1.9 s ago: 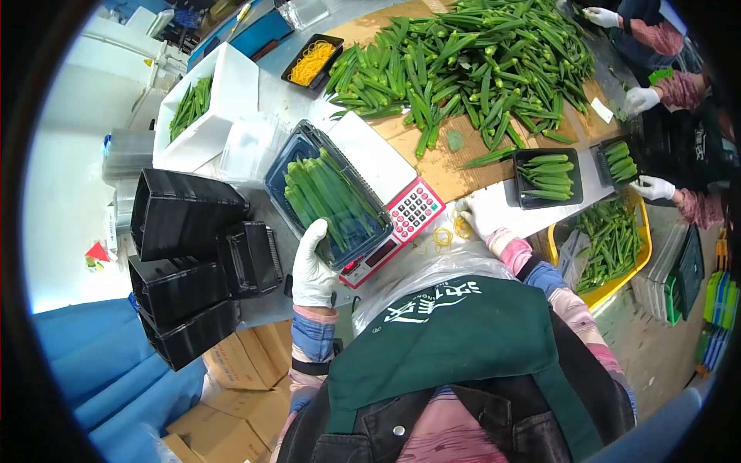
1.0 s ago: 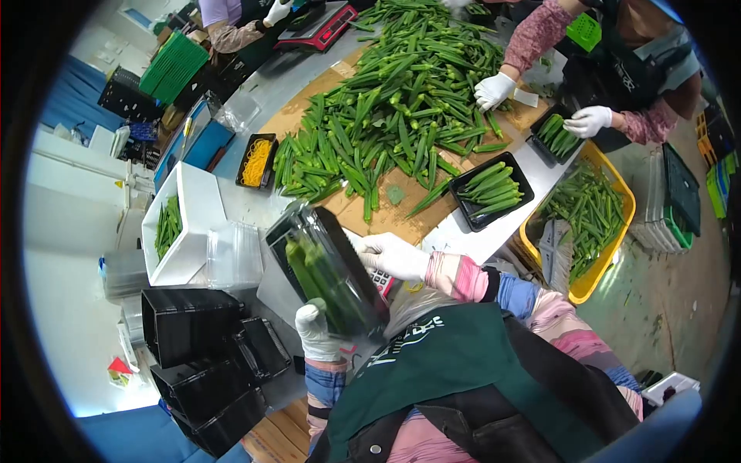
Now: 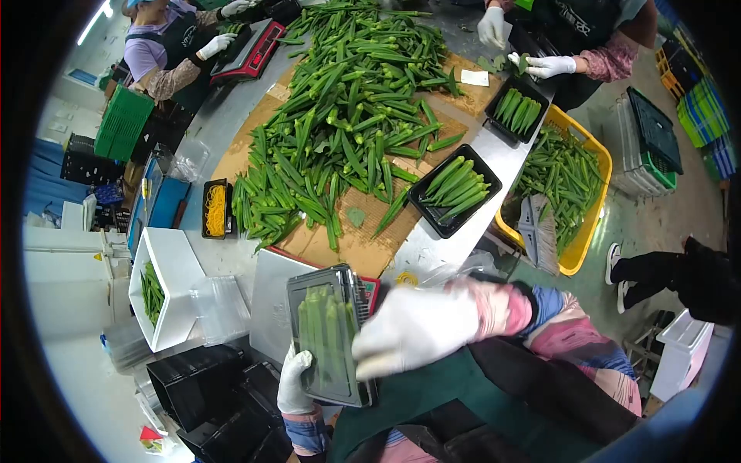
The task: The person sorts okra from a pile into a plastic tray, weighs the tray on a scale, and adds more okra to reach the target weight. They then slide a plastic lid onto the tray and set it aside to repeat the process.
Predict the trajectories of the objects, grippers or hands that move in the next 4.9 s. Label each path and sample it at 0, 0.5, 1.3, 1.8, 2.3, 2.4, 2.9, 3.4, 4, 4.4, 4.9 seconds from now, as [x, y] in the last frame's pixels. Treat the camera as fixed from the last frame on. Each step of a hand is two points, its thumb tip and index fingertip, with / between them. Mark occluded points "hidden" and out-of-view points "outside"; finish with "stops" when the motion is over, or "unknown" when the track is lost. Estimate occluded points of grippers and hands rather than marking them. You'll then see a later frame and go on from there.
lidded black tray of okra: [330, 336] [272, 269] [238, 148] [241, 141] stops
curved okra pod: hidden hidden hidden hidden [493, 144] [514, 146] [539, 152] [545, 147] [534, 203] [569, 205] [516, 179]
left hand: [308, 354]/[316, 322] [250, 299]/[261, 285] [224, 151]/[232, 151] [241, 127]/[223, 130] [489, 122]/[487, 108] [508, 135]/[508, 123] [528, 145]/[526, 142] [534, 145]/[532, 143] [506, 193]/[506, 184] [412, 135]/[413, 137] [444, 131]/[438, 118]
right hand: [369, 376]/[376, 355] [366, 267]/[358, 258] [475, 168]/[476, 167] [457, 169]/[459, 163] [515, 144]/[516, 143] [528, 148]/[528, 147] [531, 177]/[533, 154] [533, 176]/[537, 151] [542, 195]/[538, 198] [581, 196]/[579, 202] [520, 172]/[519, 173]

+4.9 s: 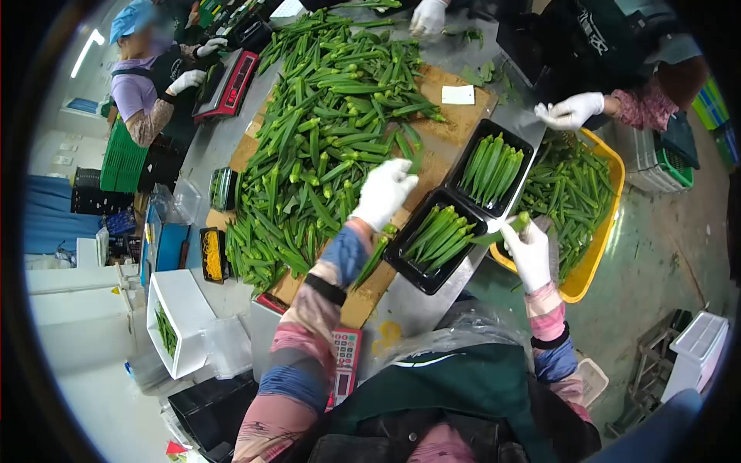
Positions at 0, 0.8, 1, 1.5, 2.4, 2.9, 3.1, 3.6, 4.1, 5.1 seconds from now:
curved okra pod: [498, 234] [395, 261] [468, 204] [431, 248] [434, 262] stops
okra pod: hidden [366, 234] [354, 244] [333, 259] [419, 192] [431, 179] [431, 174] [434, 167] [431, 146] hidden
left hand: [414, 179]/[408, 162] [393, 273]/[386, 251] [343, 271]/[338, 260] [348, 265]/[332, 265] [403, 220]/[394, 200] [415, 208]/[397, 185] [418, 204]/[401, 183] [425, 198]/[407, 179] [422, 179]/[402, 157] [351, 282]/[353, 277]
right hand: [502, 227]/[502, 227] [410, 270]/[404, 260] [486, 226]/[482, 219] [448, 257]/[449, 237] [422, 198]/[414, 182] [429, 186]/[422, 170] [432, 177]/[423, 168] [434, 173]/[427, 160] [469, 190]/[464, 177] [480, 226]/[479, 212]

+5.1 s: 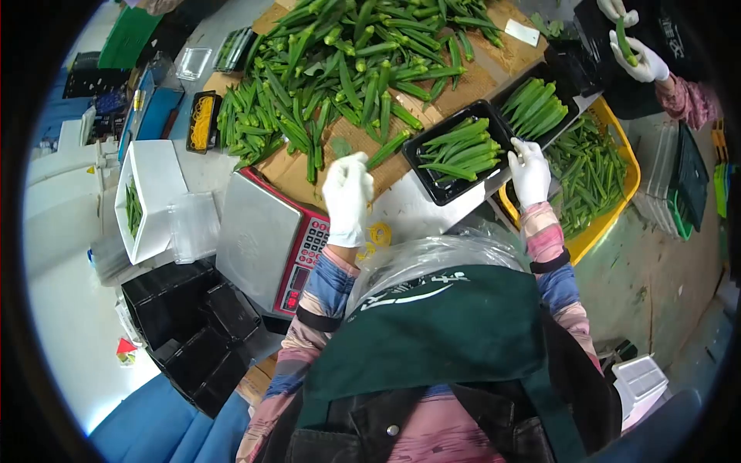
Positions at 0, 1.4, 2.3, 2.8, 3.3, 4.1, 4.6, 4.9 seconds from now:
curved okra pod: [449, 170] [449, 170] [282, 208] [276, 204] [309, 141] [462, 105] [415, 197] [422, 160]
left hand: [363, 163]/[366, 159] [193, 320]/[194, 313] [248, 267]/[236, 257] [243, 258]/[237, 255] [250, 187]/[248, 175] [462, 129]/[471, 98] [396, 204]/[395, 186] [386, 199]/[385, 177]
right hand: [510, 155]/[513, 142] [329, 194]/[333, 195] [314, 213]/[316, 213] [264, 226]/[268, 213] [294, 151]/[295, 140] [494, 114]/[493, 107] [430, 192]/[427, 184] [448, 161]/[446, 153]

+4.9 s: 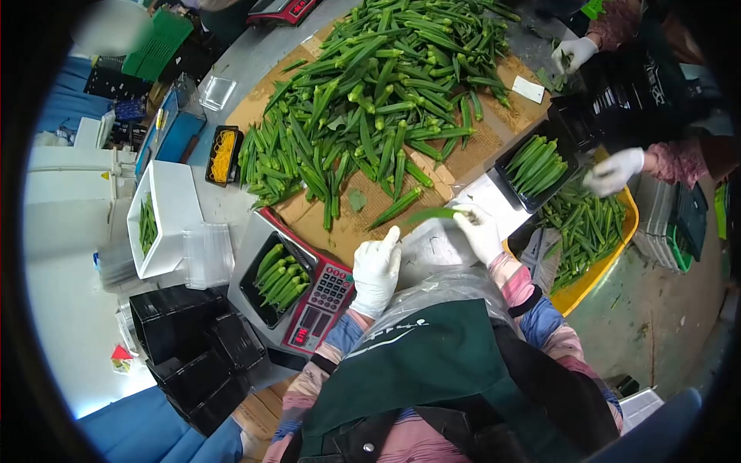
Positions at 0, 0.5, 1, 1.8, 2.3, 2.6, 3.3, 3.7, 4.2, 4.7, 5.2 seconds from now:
curved okra pod: [431, 214] [425, 268] [418, 267] stops
okra pod: hidden hidden hidden [411, 138] [324, 215] [328, 224] [325, 263] hidden hidden hidden hidden
okra pod: hidden hidden hidden hidden hidden [420, 155] [348, 195] [264, 266] [263, 267] [263, 267] hidden
left hand: [398, 253]/[398, 233] [412, 278]/[408, 251] [398, 263]/[391, 240] [393, 255]/[384, 235] [335, 206]/[346, 198] [340, 221]/[348, 214] [334, 266]/[338, 249] [262, 316]/[269, 302] [216, 376]/[214, 362] [218, 332]/[207, 319] [285, 288]/[262, 262]
right hand: [455, 219]/[454, 211] [432, 258]/[431, 250] [396, 135]/[401, 121] [429, 132]/[426, 119] [367, 167]/[365, 158] [411, 124]/[409, 112] [362, 203]/[352, 207] [274, 267]/[267, 260] [348, 242]/[347, 238] [314, 263]/[311, 257] [368, 157]/[370, 151]

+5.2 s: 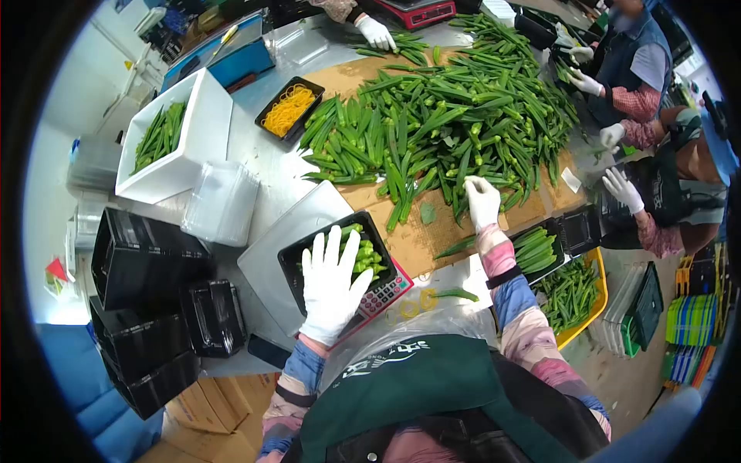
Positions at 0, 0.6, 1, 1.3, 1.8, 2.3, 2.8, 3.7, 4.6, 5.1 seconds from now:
clear plastic lid: hidden hidden hidden hidden [212, 213] [216, 205] [216, 196] [219, 195] [197, 228] [354, 213]
okra pod: hidden [466, 171] [436, 228] [359, 262] hidden hidden hidden hidden hidden hidden
left hand: [369, 274]/[356, 236] [369, 272]/[355, 235] [366, 273]/[360, 242] [370, 281]/[366, 263] [242, 257]/[241, 244] [223, 224]/[217, 223] [218, 219]/[220, 220] [222, 217]/[219, 219] [179, 212]/[188, 202] [283, 263]/[273, 246]
right hand: [465, 183]/[466, 178] [463, 156]/[458, 166] [436, 249]/[418, 256] [393, 291]/[383, 289] [415, 275]/[407, 269] [412, 270]/[406, 263] [410, 265]/[404, 261] [416, 260]/[408, 255] [409, 243]/[423, 200] [412, 201]/[409, 187]

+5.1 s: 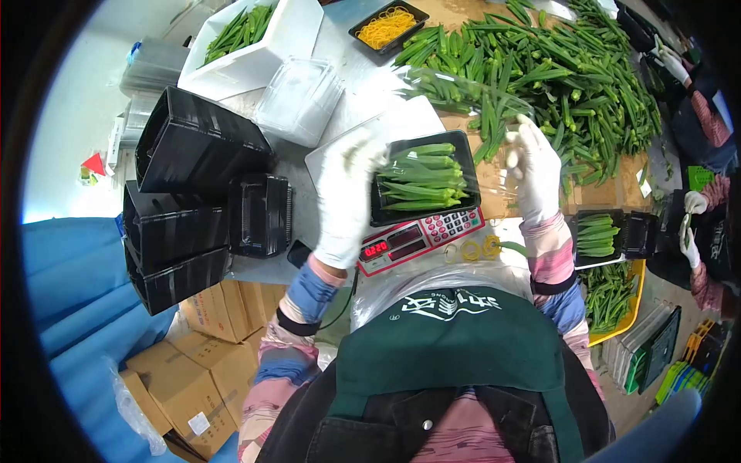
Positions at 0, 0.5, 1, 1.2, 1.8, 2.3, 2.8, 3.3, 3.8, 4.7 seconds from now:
clear plastic lid: [461, 125] [515, 153] [525, 171] stops
okra pod: hidden hidden [433, 183] [426, 208] [387, 129] [397, 130] [411, 153] [413, 154] hidden hidden
left hand: [377, 152]/[365, 135] [432, 197]/[440, 150] [414, 190]/[431, 170] [411, 209]/[432, 196] [401, 162]/[399, 133] [399, 159]/[383, 156] [403, 167]/[396, 152] [402, 168]/[396, 156] [424, 176]/[427, 159] [426, 143]/[452, 162]
right hand: [524, 129]/[518, 118] [570, 174]/[561, 163] [575, 189]/[565, 179] [569, 186]/[559, 177] stops

